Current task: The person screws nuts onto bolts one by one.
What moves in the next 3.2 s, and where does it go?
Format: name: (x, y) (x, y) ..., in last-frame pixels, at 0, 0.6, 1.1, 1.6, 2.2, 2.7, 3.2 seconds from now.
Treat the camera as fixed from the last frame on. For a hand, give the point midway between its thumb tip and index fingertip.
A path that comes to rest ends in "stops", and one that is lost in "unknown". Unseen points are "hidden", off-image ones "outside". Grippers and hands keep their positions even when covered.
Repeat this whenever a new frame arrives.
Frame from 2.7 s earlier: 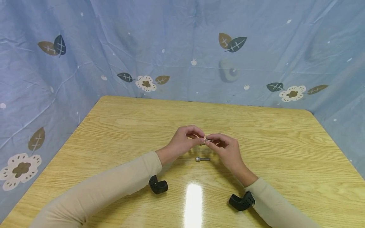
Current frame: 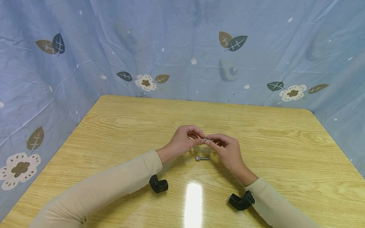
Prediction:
silver metal bolt: (208, 139) (207, 139) (208, 140) (207, 138) (205, 141) (203, 147) (202, 150)
small silver nut: (206, 139) (206, 139) (206, 140) (204, 138) (202, 141) (200, 147) (199, 150)
left hand: (206, 140) (205, 139) (207, 140) (205, 139) (202, 142) (201, 147) (200, 151)
right hand: (208, 141) (207, 141) (208, 141) (211, 140) (210, 143) (207, 148) (206, 150)

